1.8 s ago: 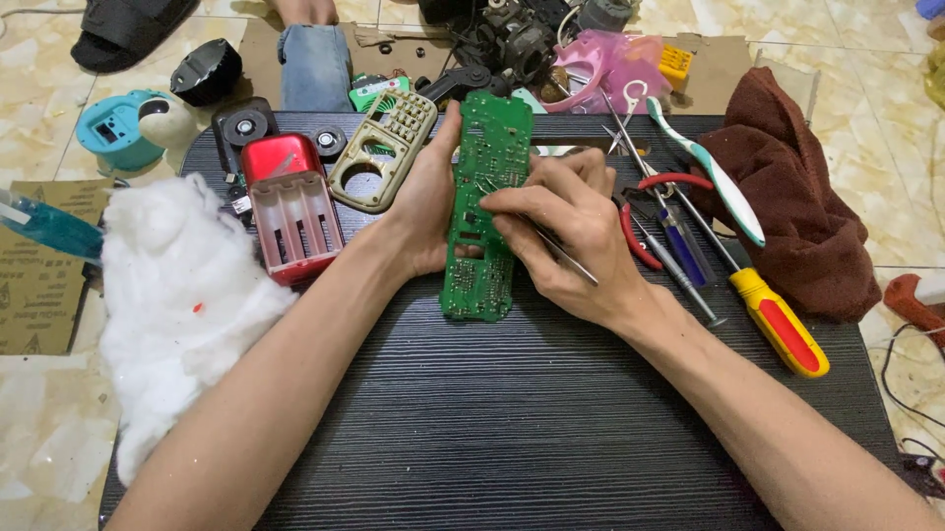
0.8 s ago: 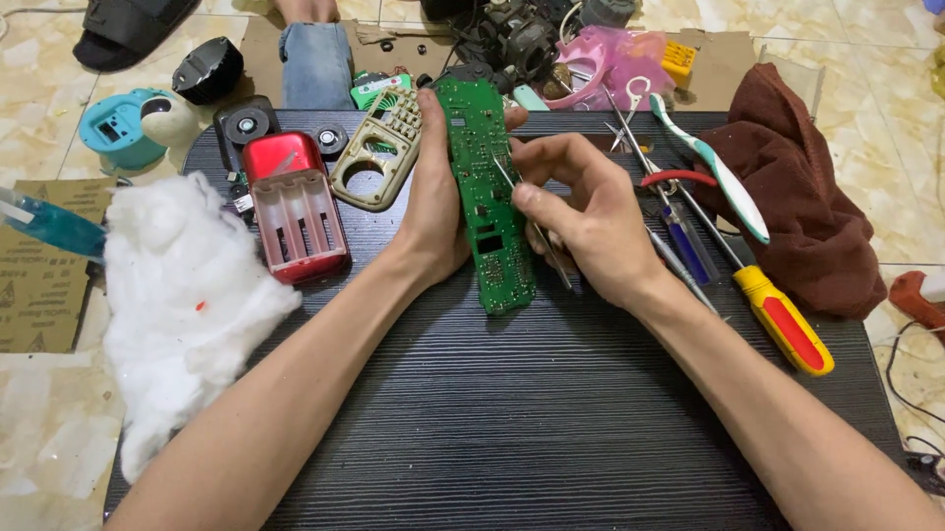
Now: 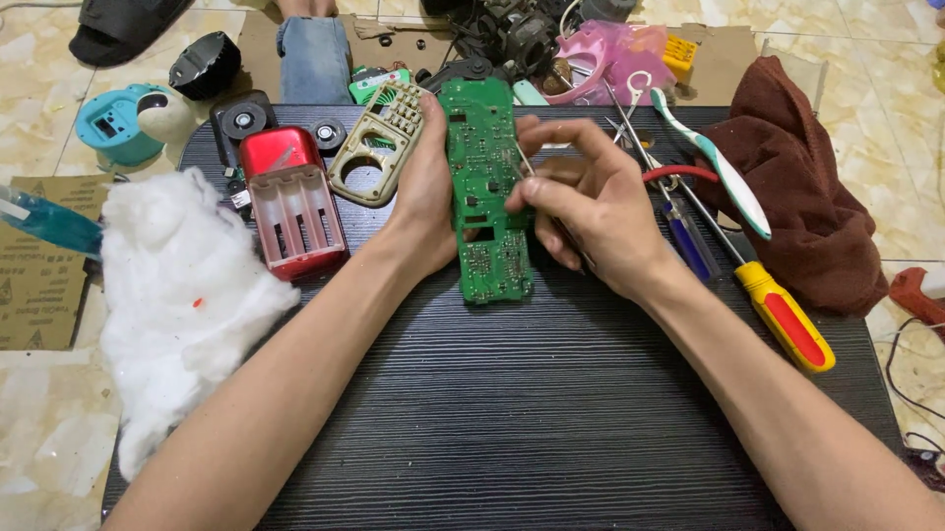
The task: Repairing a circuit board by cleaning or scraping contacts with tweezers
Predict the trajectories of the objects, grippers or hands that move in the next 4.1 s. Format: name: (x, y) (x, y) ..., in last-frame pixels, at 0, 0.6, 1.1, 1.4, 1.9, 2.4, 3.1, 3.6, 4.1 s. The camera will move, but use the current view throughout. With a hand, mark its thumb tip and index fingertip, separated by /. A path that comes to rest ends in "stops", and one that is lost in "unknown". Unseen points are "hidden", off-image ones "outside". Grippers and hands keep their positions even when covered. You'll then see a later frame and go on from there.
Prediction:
green circuit board: (486, 190) (475, 191) (488, 184) (481, 178) (491, 170) stops
metal tweezers: (546, 204) (510, 203) (572, 176) (530, 222) (532, 218) (538, 218) (536, 219) (530, 221) (543, 209)
left hand: (419, 93)/(531, 115) (403, 92)/(505, 99) (406, 103)/(515, 104) (365, 92)/(482, 78) (417, 103)/(472, 85) (417, 111)/(461, 94) stops
right hand: (526, 189)/(522, 138) (490, 206)/(479, 145) (560, 140)/(525, 151) (488, 218)/(479, 205) (493, 207)/(502, 203) (501, 206)/(509, 204) (498, 207)/(503, 212) (496, 208)/(506, 214) (504, 202)/(511, 204)

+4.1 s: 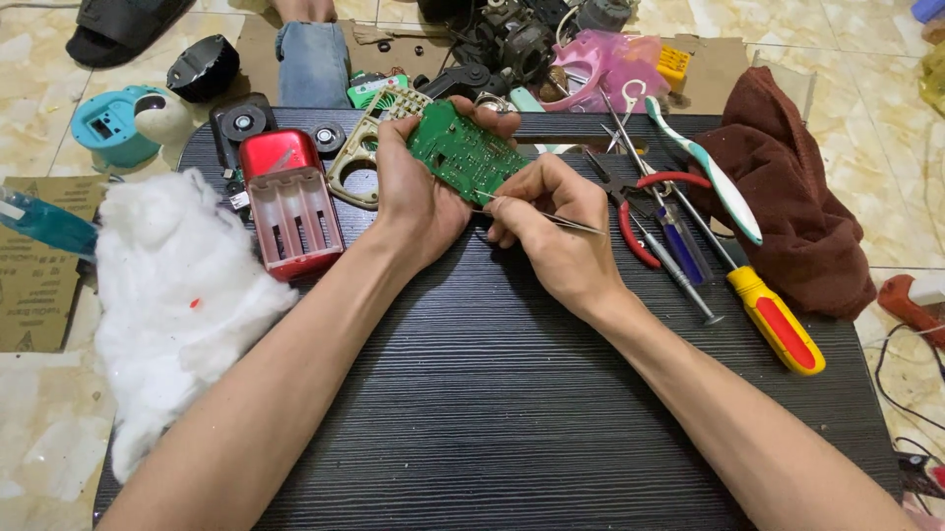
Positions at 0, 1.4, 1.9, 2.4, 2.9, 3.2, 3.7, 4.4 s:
green circuit board: (492, 171) (492, 178) (494, 180) (489, 203) (506, 199) (498, 204) stops
metal tweezers: (537, 212) (521, 234) (537, 239) (561, 189) (578, 191) (575, 194) (582, 201) (576, 201)
left hand: (415, 118)/(456, 105) (412, 123)/(457, 109) (413, 118)/(460, 108) (405, 76)/(473, 94) (503, 133)/(485, 97) (500, 133)/(478, 96) (495, 136)/(472, 103) (505, 127)/(449, 105)
right hand: (499, 205)/(506, 207) (486, 228)/(484, 233) (489, 232)/(495, 235) (514, 178)/(518, 174) (525, 191)/(542, 163) (519, 194)/(534, 172) (527, 187)/(534, 178) (532, 159)/(526, 165)

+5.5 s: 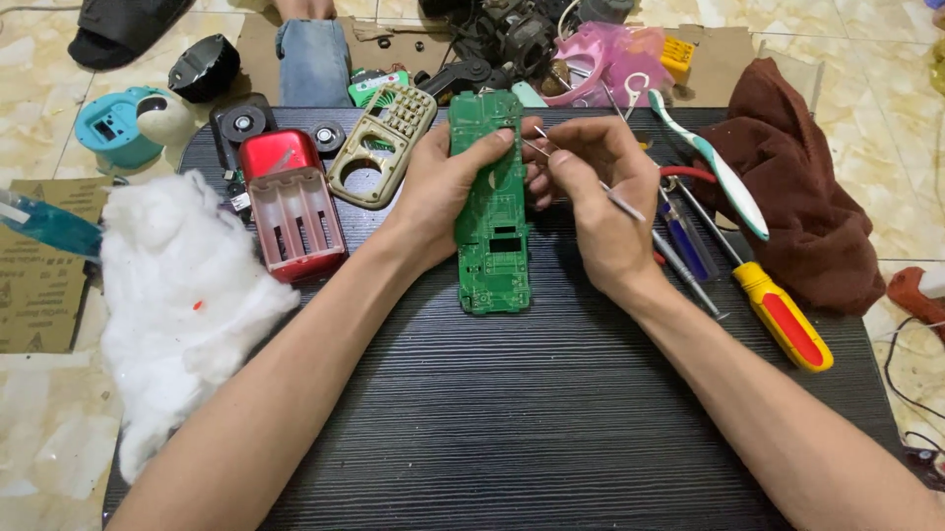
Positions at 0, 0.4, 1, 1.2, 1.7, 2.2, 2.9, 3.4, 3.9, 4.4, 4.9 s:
green circuit board: (490, 202) (492, 216) (462, 179) (464, 187) (473, 176) (505, 147) (473, 164) (478, 164) stops
metal tweezers: (586, 177) (584, 173) (564, 207) (561, 130) (571, 177) (587, 174) (571, 207) (556, 200) (564, 196) (555, 207) (568, 192)
left hand: (521, 126)/(505, 124) (533, 160)/(512, 134) (444, 92)/(471, 84) (446, 100)/(473, 91) (430, 98)/(451, 84) (506, 132)/(434, 79) (409, 91)/(523, 105) (425, 93)/(524, 121) (429, 93)/(511, 110) (430, 94)/(509, 111) (437, 96)/(511, 113)
right hand: (554, 148)/(553, 133) (552, 156)/(556, 136) (523, 179)/(501, 207) (527, 114)/(516, 104) (521, 171)/(523, 160) (536, 182)/(551, 155) (543, 179)/(515, 179) (530, 190)/(522, 173) (540, 185)/(530, 168) (520, 204)/(516, 185) (526, 190)/(534, 178)

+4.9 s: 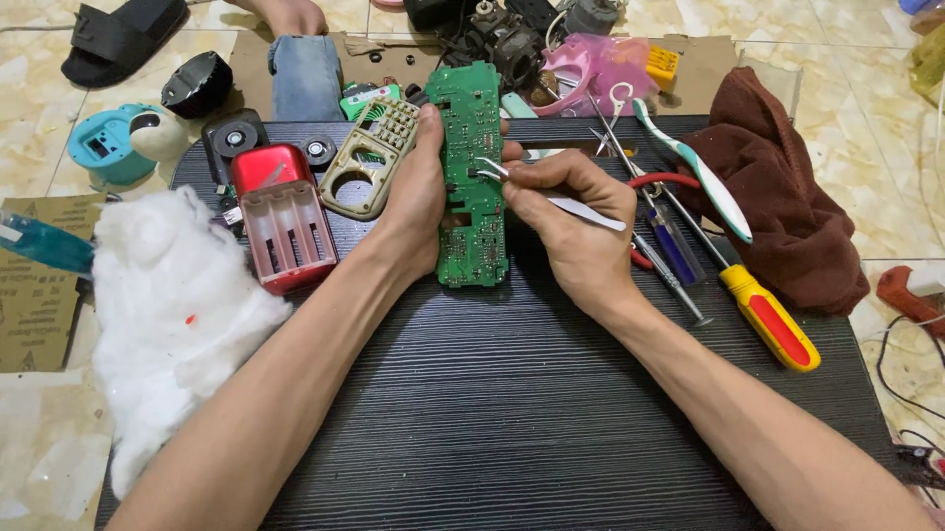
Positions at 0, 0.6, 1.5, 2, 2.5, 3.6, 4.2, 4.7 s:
metal tweezers: (552, 199) (553, 196) (544, 204) (544, 204) (548, 178) (579, 176) (559, 195) (544, 199)
left hand: (423, 108)/(497, 123) (420, 107)/(497, 117) (417, 108)/(493, 122) (424, 115)/(481, 130) (419, 117)/(487, 129) (489, 131)/(480, 132) (433, 116)/(489, 133) (433, 114)/(484, 126)
right hand: (512, 198)/(519, 186) (510, 190)/(516, 180) (495, 183)/(503, 178) (492, 188)/(501, 180) (497, 166)/(512, 158) (542, 146)/(556, 147) (506, 182)/(523, 160) (499, 192)/(511, 173)

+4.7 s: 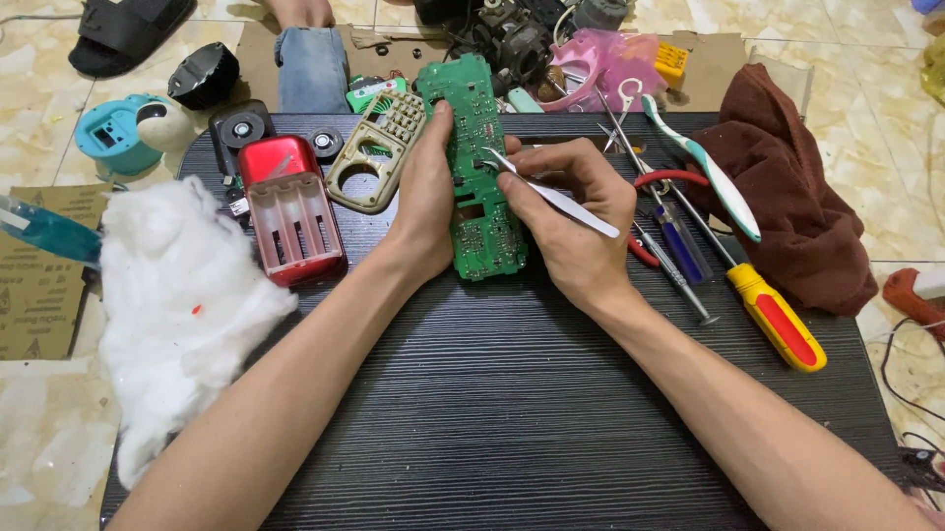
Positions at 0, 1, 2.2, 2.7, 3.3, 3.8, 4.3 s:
green circuit board: (475, 168) (448, 150) (453, 161) (450, 161) (449, 162) (464, 178) (457, 170)
metal tweezers: (551, 195) (526, 192) (512, 201) (513, 199) (510, 193) (512, 188) (522, 200)
left hand: (438, 108)/(490, 121) (474, 137)/(458, 105) (398, 119)/(487, 100) (391, 119)/(483, 103) (392, 121)/(479, 109) (407, 136)/(501, 133) (390, 115)/(485, 107)
right hand: (505, 187)/(518, 168) (546, 198)/(502, 165) (500, 193)/(509, 201) (498, 190)/(505, 201) (492, 191)/(500, 189) (497, 184)/(493, 169) (513, 206)/(509, 178)

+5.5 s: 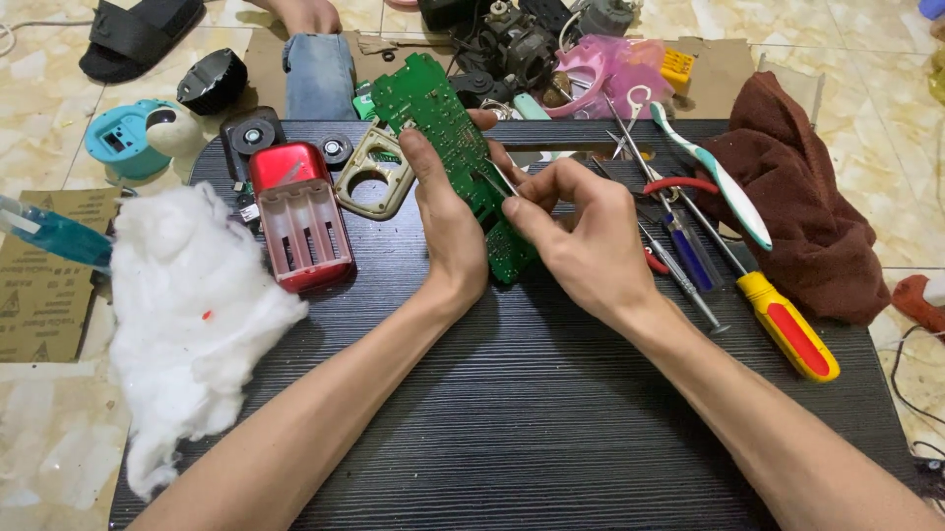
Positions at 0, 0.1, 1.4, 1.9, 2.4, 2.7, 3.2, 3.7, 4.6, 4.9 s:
green circuit board: (461, 167) (461, 166) (456, 168) (462, 173) (471, 171) (480, 173) (482, 178) (471, 173) (479, 181) (488, 181)
metal tweezers: (524, 204) (526, 204) (521, 201) (528, 196) (533, 195) (538, 187) (559, 170) (566, 172) (570, 170) (545, 169)
left hand: (399, 145)/(492, 120) (398, 144)/(495, 120) (386, 136)/(485, 124) (398, 143)/(507, 147) (402, 115)/(512, 120) (423, 108)/(520, 120) (504, 129)/(520, 128) (510, 141)/(500, 129) (490, 135)/(520, 152) (450, 109)/(511, 115)
right hand: (511, 211)/(517, 210) (514, 213)/(522, 213) (508, 189)/(509, 195) (514, 184)/(516, 192) (520, 190)/(524, 190) (523, 184)/(523, 175) (542, 177)/(544, 166) (549, 176)/(551, 167) (556, 174)/(552, 159) (540, 177)/(530, 160)

